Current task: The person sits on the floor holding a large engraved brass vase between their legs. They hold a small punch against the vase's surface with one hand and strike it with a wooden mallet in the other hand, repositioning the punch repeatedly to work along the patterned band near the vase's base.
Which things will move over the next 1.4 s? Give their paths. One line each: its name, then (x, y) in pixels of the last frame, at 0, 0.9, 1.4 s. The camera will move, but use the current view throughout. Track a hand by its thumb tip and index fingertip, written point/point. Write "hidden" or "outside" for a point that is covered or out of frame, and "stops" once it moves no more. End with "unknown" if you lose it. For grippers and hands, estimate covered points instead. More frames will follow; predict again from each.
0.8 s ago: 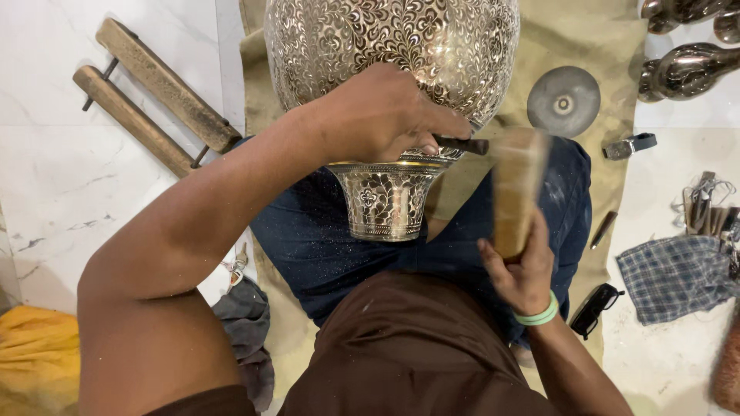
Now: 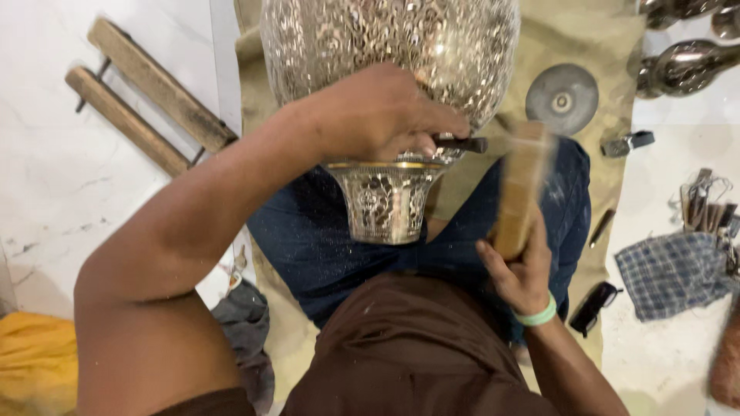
small dark metal punch: (459, 144) (448, 160) (380, 128)
wooden mallet: (520, 192) (537, 224) (565, 195)
left hand: (437, 154)/(469, 135) (419, 151)/(450, 150) (397, 141)/(382, 121)
right hand: (482, 243)/(517, 208) (466, 249)/(522, 219) (497, 208)/(538, 190)

